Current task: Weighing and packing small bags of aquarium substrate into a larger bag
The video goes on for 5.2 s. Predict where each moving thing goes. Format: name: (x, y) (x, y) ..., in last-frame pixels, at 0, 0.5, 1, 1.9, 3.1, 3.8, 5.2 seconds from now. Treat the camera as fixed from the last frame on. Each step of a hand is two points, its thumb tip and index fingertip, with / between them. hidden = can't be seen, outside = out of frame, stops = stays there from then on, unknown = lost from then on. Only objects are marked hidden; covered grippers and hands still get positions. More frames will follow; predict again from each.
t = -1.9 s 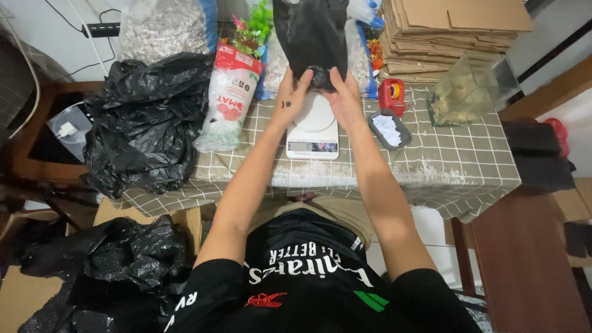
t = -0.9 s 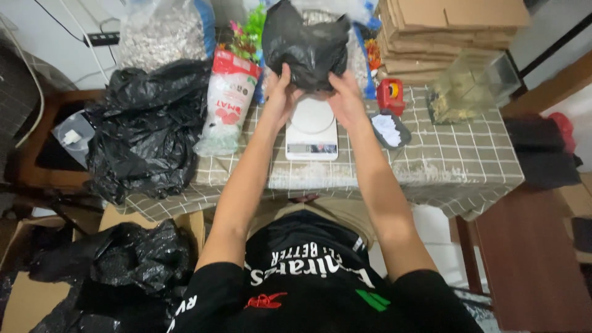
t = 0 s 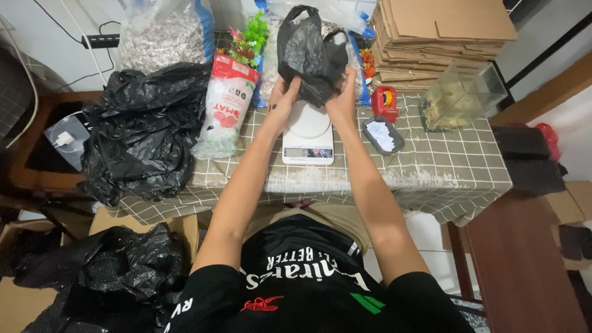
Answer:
small filled black plastic bag: (312, 60) (316, 64) (317, 72) (314, 55) (301, 68) (294, 89) (307, 62)
left hand: (299, 73)/(296, 64) (301, 78)/(303, 72) (289, 76)/(287, 64) (288, 72)/(282, 64) (290, 83)/(294, 69) (267, 76)/(276, 68) (278, 69)/(283, 67)
right hand: (316, 83)/(337, 69) (332, 76)/(344, 59) (352, 69)/(348, 52) (303, 91)/(305, 89) (319, 84)/(313, 79) (306, 104)/(306, 104) (323, 84)/(324, 64)

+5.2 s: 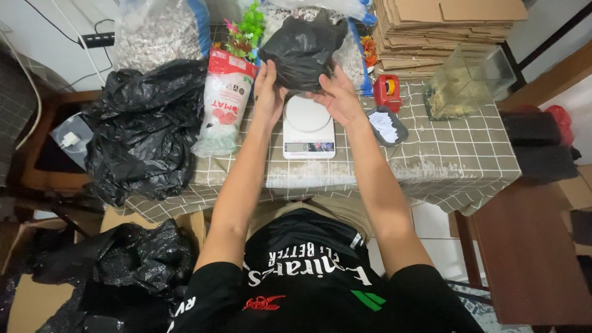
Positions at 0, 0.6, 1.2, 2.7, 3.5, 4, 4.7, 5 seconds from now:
small filled black plastic bag: (302, 54) (306, 48) (318, 40) (317, 45) (305, 47) (317, 50) (323, 53) (324, 51)
left hand: (273, 62)/(278, 60) (286, 67)/(288, 59) (282, 59)/(293, 57) (298, 62)/(305, 64) (298, 71)/(300, 67) (290, 66)/(297, 68) (320, 91)/(301, 74) (316, 87)/(306, 74)
right hand: (319, 77)/(321, 56) (328, 64)/(323, 62) (329, 65)/(339, 54) (325, 65)/(326, 53) (321, 67)/(319, 55) (325, 70)/(325, 61) (316, 76)/(331, 84) (314, 71)/(314, 73)

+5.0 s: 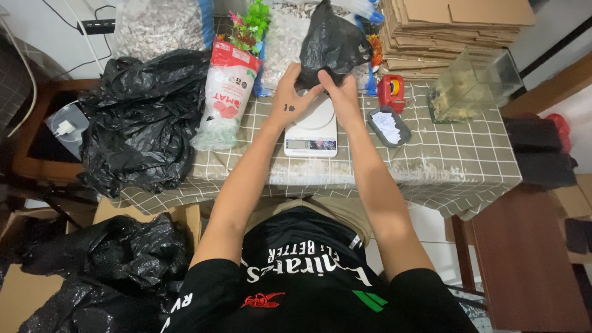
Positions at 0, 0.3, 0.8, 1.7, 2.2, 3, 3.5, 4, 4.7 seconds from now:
small filled black plastic bag: (332, 48) (336, 51) (346, 67) (332, 51) (318, 42) (332, 48) (317, 47) (315, 49) (320, 53)
left hand: (321, 84)/(312, 71) (323, 84)/(317, 75) (322, 100)/(322, 98) (327, 89)/(314, 85) (317, 78)/(306, 72) (313, 78)/(319, 73) (311, 81)/(316, 70) (311, 72)/(316, 67) (310, 74)/(311, 75)
right hand: (321, 68)/(321, 69) (334, 62)/(326, 51) (345, 59)/(352, 50) (372, 54)/(388, 38) (327, 66)/(330, 65) (332, 67)/(325, 58) (327, 69)/(327, 61) stops

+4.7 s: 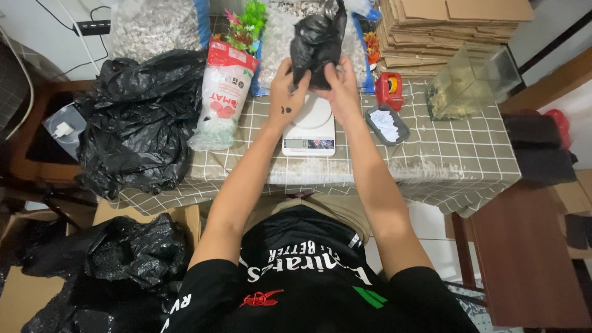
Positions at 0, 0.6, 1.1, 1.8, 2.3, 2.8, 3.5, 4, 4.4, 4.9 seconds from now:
small filled black plastic bag: (316, 49) (312, 54) (288, 71) (288, 83) (308, 78) (321, 62) (323, 59) (319, 66) (304, 92) (314, 97)
left hand: (307, 71)/(308, 72) (308, 76)/(291, 41) (297, 61)/(296, 54) (278, 54)/(278, 37) (298, 66)/(301, 60) (316, 77)/(312, 75) (310, 73)/(299, 71) (308, 80)/(304, 82) (296, 103)/(285, 115) (312, 77)/(315, 71)
right hand: (327, 64)/(329, 56) (320, 69)/(314, 68) (309, 76)/(311, 69) (299, 90)/(303, 72) (318, 75)/(311, 55) (339, 58)/(328, 53) (326, 61)/(334, 55) (318, 69)/(327, 56) (310, 97)/(305, 86) (308, 98)/(305, 92)

